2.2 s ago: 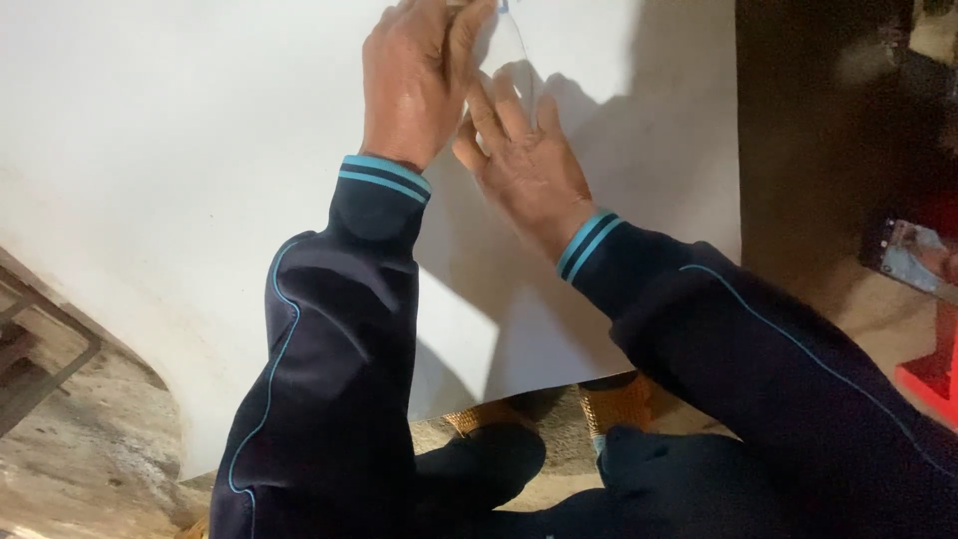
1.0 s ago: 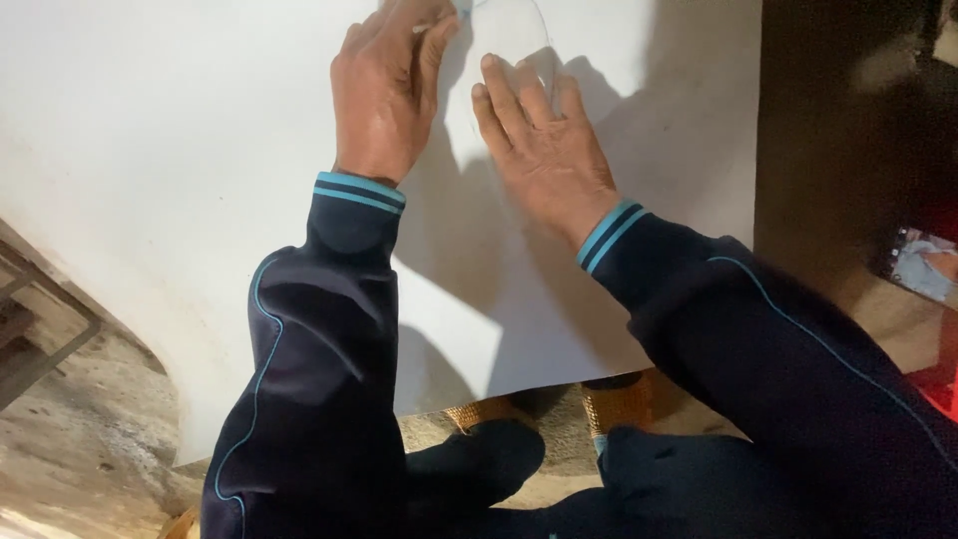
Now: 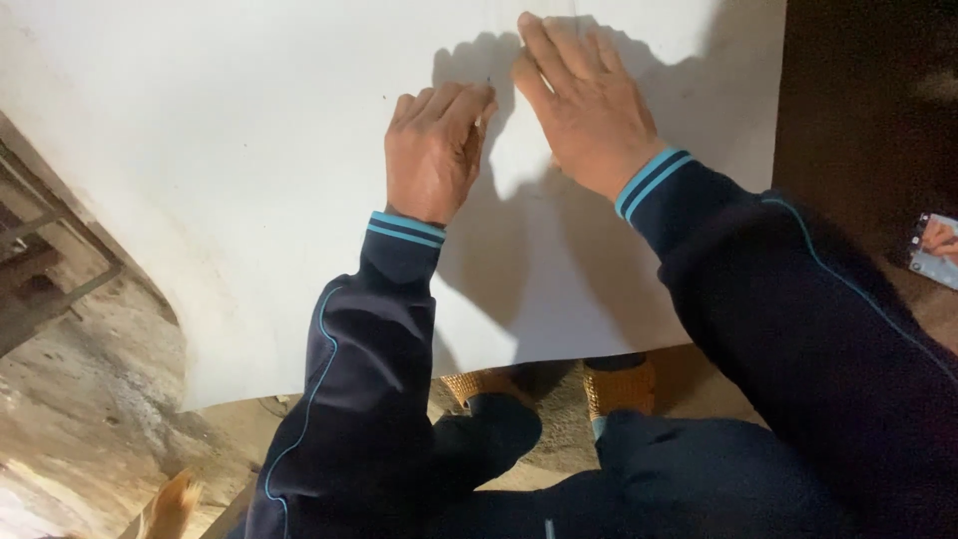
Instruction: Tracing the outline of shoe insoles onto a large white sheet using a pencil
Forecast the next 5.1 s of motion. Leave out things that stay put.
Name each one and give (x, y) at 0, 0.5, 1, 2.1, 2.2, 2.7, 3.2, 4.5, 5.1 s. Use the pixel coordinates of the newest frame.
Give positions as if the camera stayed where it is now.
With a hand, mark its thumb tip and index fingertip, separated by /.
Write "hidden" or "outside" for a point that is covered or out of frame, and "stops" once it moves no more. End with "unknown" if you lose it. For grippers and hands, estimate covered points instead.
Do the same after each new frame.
white insole template: (546, 60) (538, 85) (537, 94) (530, 87) (530, 87) (524, 81) (527, 82) stops
thin pen with blue tip: (482, 114) (513, 182) (531, 248) (554, 163) (555, 161) (555, 139) (553, 99) hidden (500, 172)
left hand: (486, 99)/(487, 104) (502, 181)/(519, 177) (531, 241)/(539, 232) (564, 168)/(564, 160) (566, 165)/(567, 159) (564, 139)/(563, 144) (566, 99)/(556, 97) outside (541, 176)/(497, 167)
right hand: (567, 144)/(526, 65) (559, 154)/(529, 63) (564, 162)/(557, 161) (572, 245)/(557, 218) (570, 244)/(559, 221) (568, 222)/(531, 179) (564, 214)/(540, 165) (576, 211)/(542, 170) (602, 230)/(572, 203)

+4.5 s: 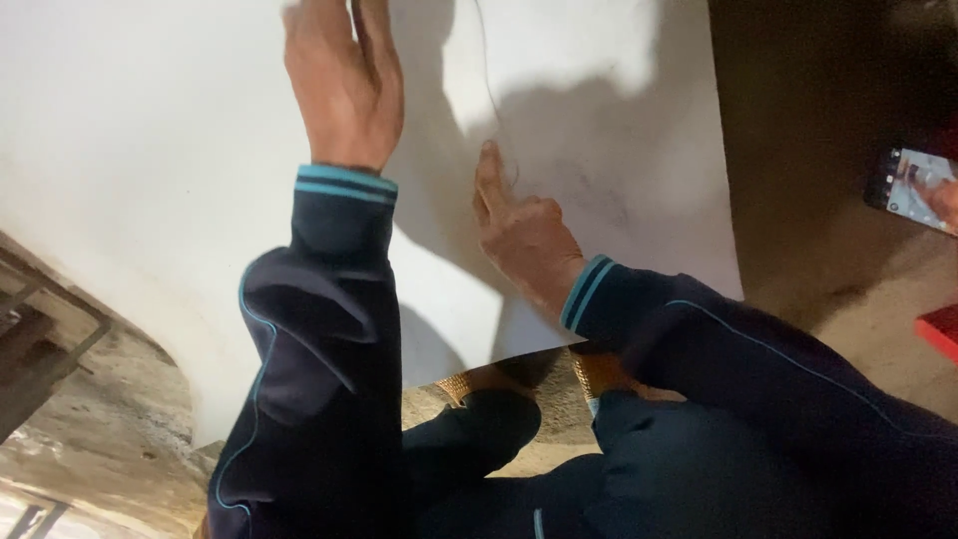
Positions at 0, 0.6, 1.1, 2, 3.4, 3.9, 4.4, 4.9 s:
white insole template: (458, 78) (451, 78) (454, 69) (452, 87) (371, 110) (373, 107) (380, 106) (385, 107)
thin pen with blue tip: hidden (443, 176) (386, 115) (370, 31) (379, 215) (388, 211) (394, 204) (398, 204)
left hand: outside/(369, 14) (485, 173)/(440, 170) (409, 119)/(393, 113) (408, 40)/(380, 57) (400, 206)/(401, 199) (415, 212)/(405, 203) (419, 210)/(389, 193) (411, 206)/(400, 196)
right hand: (524, 204)/(482, 168) (551, 222)/(512, 202) (595, 278)/(600, 227) (602, 284)/(604, 234) (607, 281)/(603, 239) stops

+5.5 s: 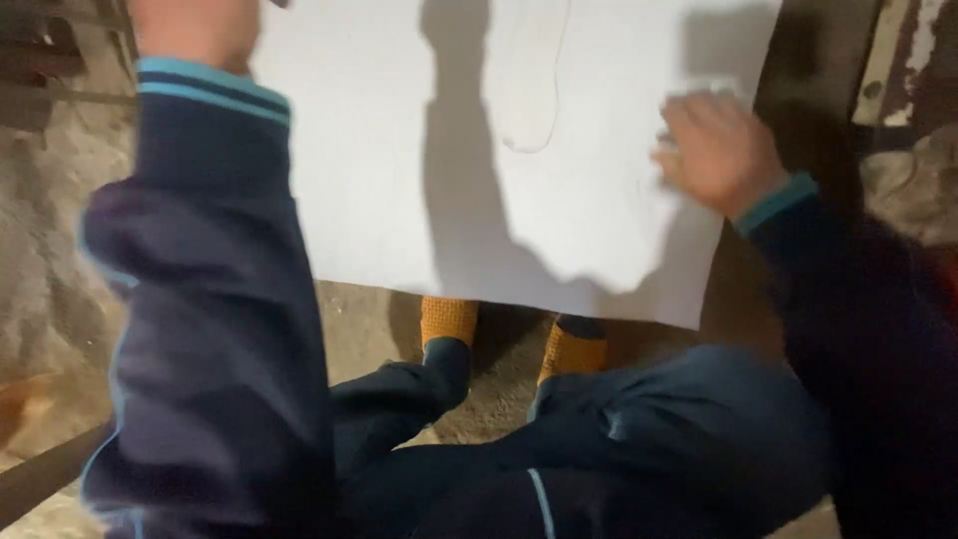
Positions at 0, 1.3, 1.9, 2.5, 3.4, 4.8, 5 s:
white insole template: (527, 57) (530, 78) (531, 81) (535, 85) (528, 88) (520, 98) (521, 97)
thin pen with blue tip: hidden (472, 136) (476, 138) (478, 141) hidden (550, 78) (550, 79)
left hand: (290, 17)/(311, 36) (500, 138)/(498, 142) (500, 142)/(498, 147) (504, 143)/(501, 149) (471, 52)/(484, 90) (562, 74)/(550, 86) (560, 75)/(548, 87)
right hand: (653, 153)/(667, 119) (539, 143)/(539, 153) (539, 145)/(540, 152) (547, 138)/(551, 129) (549, 185)/(523, 139) (555, 181)/(523, 136) (543, 175)/(522, 132)

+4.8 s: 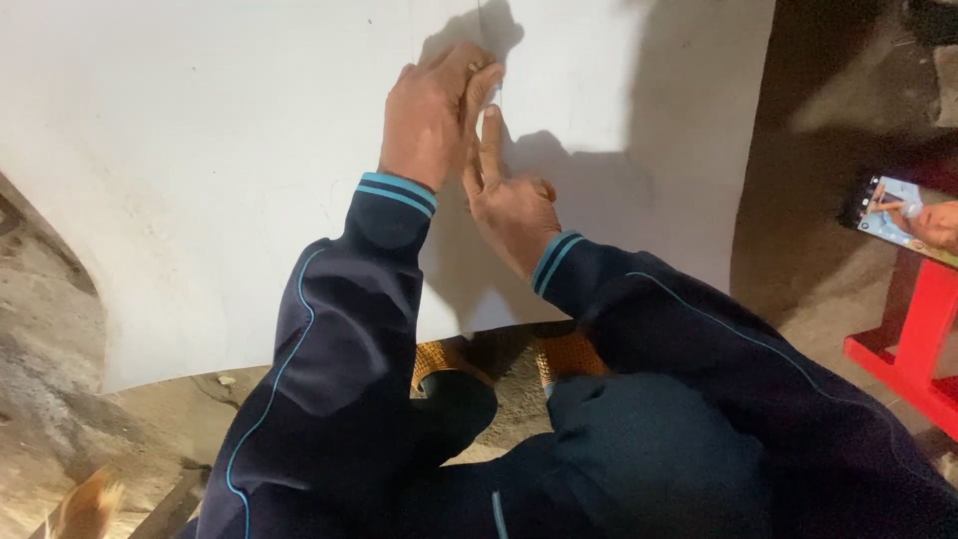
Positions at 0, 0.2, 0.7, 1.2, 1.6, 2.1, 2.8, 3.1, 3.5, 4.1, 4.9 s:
white insole template: (457, 72) (456, 71) (460, 66) (452, 55) (452, 43) (457, 45) (456, 16) stops
thin pen with blue tip: (482, 73) (483, 75) (467, 41) (461, 30) outside outside outside outside outside outside outside
left hand: (497, 69)/(485, 79) (494, 69)/(484, 82) (473, 35)/(470, 45) (473, 26)/(465, 30) outside outside outside outside outside outside outside
right hand: (527, 179)/(473, 135) (510, 176)/(469, 132) (490, 166)/(474, 136) (480, 110)/(472, 125) (488, 111)/(442, 58) (491, 105)/(449, 43) (482, 85)/outside (482, 83)/outside (491, 85)/outside (479, 69)/outside (483, 123)/outside

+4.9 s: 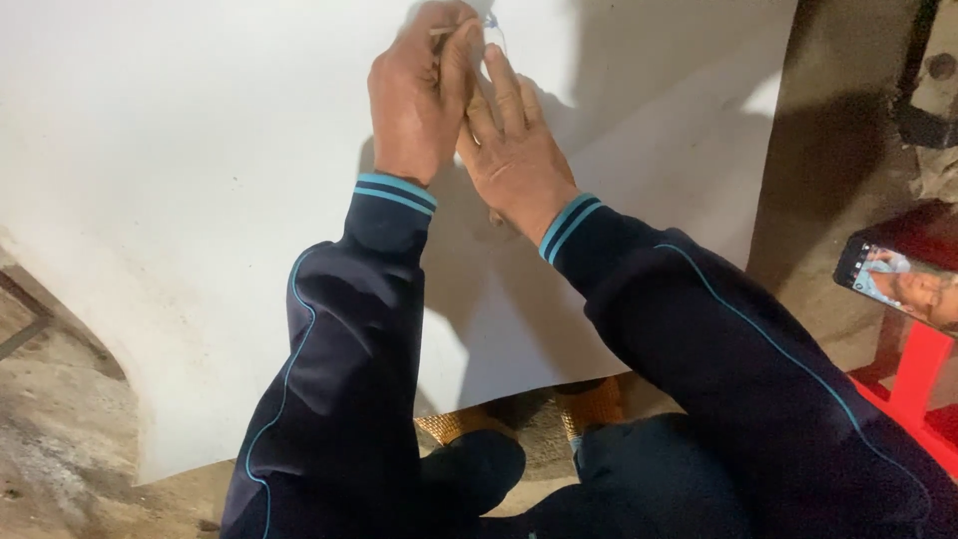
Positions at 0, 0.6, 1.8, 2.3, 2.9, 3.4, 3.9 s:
thin pen with blue tip: (460, 27) (445, 34) (434, 42) (424, 61) (438, 122) (448, 189) (461, 240)
left hand: (467, 27)/(472, 33) (447, 33)/(454, 42) (434, 41)/(441, 50) (427, 59)/(427, 66) (426, 117)/(441, 120) (434, 183)/(452, 188) (446, 241)/(465, 238)
right hand: (505, 204)/(439, 91) (500, 197)/(446, 95) (490, 159)/(461, 98) (498, 201)/(459, 99) (491, 198)/(453, 101) (489, 211)/(455, 92) (489, 206)/(457, 92)

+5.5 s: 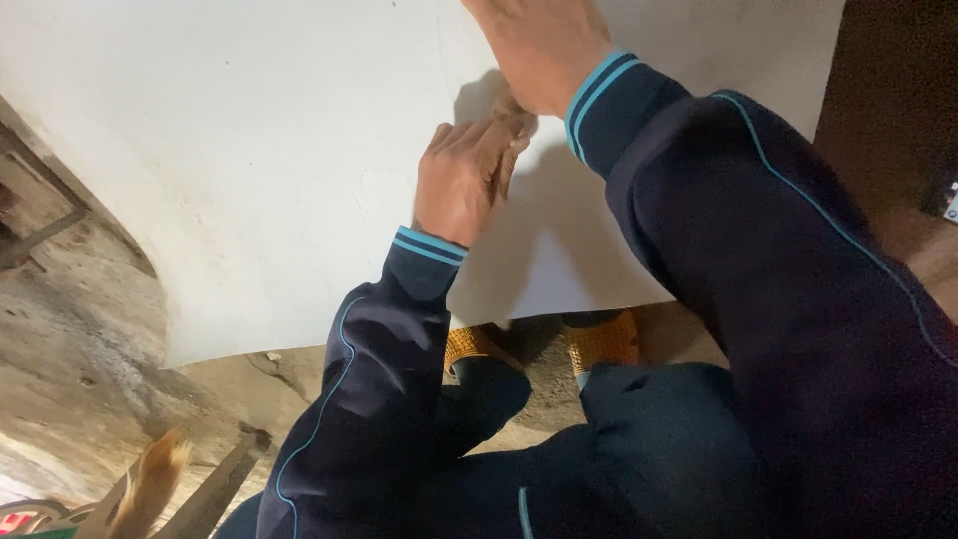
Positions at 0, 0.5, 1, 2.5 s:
white insole template: hidden hidden (506, 44) (495, 78)
thin pen with blue tip: (516, 145) (525, 144) (519, 147) (439, 200)
left hand: (517, 138)/(519, 134) (534, 132)/(531, 142) (522, 148)/(524, 148) (433, 188)/(442, 207)

